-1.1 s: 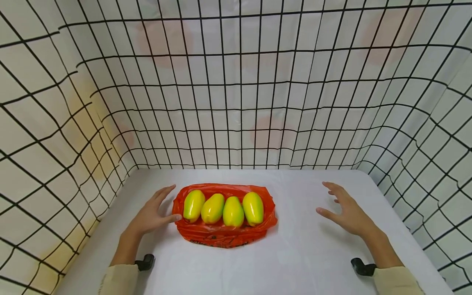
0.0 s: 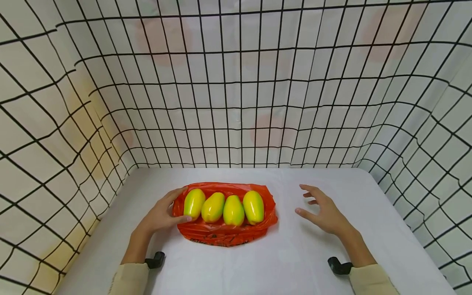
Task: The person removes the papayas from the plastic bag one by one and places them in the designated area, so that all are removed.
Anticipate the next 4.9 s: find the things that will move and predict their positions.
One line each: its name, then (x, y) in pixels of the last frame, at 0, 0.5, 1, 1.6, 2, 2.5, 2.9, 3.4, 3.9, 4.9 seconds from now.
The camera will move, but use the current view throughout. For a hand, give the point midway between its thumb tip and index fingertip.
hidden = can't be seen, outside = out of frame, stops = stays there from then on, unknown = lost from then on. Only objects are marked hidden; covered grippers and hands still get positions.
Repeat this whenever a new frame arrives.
right hand: (300, 198) (289, 199) (279, 198) (262, 198) (261, 200) (258, 201) (256, 203) (255, 205) (255, 202) (259, 200)

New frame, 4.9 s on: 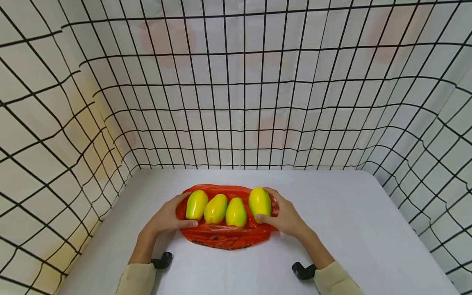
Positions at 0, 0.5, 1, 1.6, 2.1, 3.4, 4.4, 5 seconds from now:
yellow-green papaya: (260, 203) (267, 202) (275, 201) (286, 202) (291, 204) (289, 214) stops
right hand: (262, 202) (270, 200) (278, 199) (289, 200) (294, 201) (290, 209) (295, 202) (296, 197)

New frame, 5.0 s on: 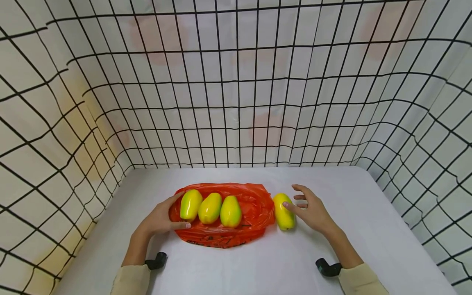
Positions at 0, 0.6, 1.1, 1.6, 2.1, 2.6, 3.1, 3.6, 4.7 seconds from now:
right hand: (291, 194) (287, 191) (281, 190) (269, 192) (265, 192) (257, 192) (246, 196) (237, 203) (230, 207)

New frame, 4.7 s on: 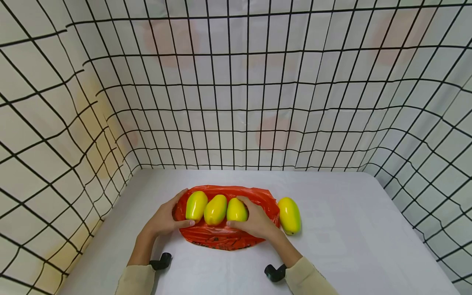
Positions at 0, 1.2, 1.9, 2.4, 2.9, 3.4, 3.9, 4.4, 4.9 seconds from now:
yellow-green papaya: (237, 213) (242, 211) (249, 208) (253, 206) (260, 204) (268, 203) (274, 202) (280, 200) (287, 199)
right hand: (236, 209) (241, 206) (248, 202) (252, 200) (260, 199) (267, 198) (275, 196) (282, 194) (288, 193)

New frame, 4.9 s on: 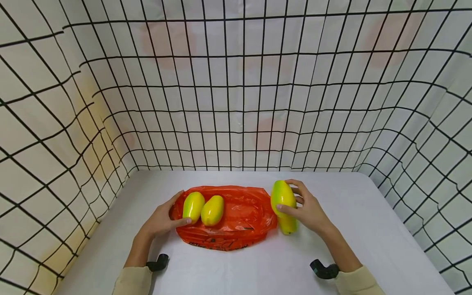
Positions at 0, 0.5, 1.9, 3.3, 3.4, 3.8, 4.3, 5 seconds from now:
yellow-green papaya: (283, 198) (289, 197) (306, 202) (310, 213) (309, 214) stops
right hand: (284, 193) (290, 191) (307, 195) (309, 208) stops

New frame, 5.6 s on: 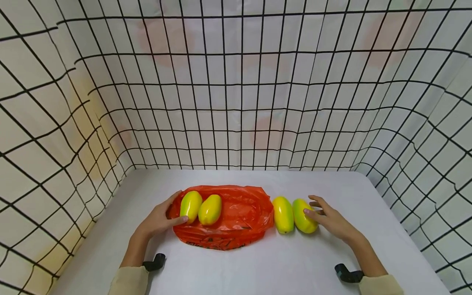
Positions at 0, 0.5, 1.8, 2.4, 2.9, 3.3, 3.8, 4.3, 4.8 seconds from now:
right hand: (308, 204) (312, 200) (301, 189) (290, 186) (282, 187) (275, 187) (271, 188) (263, 188) (252, 190)

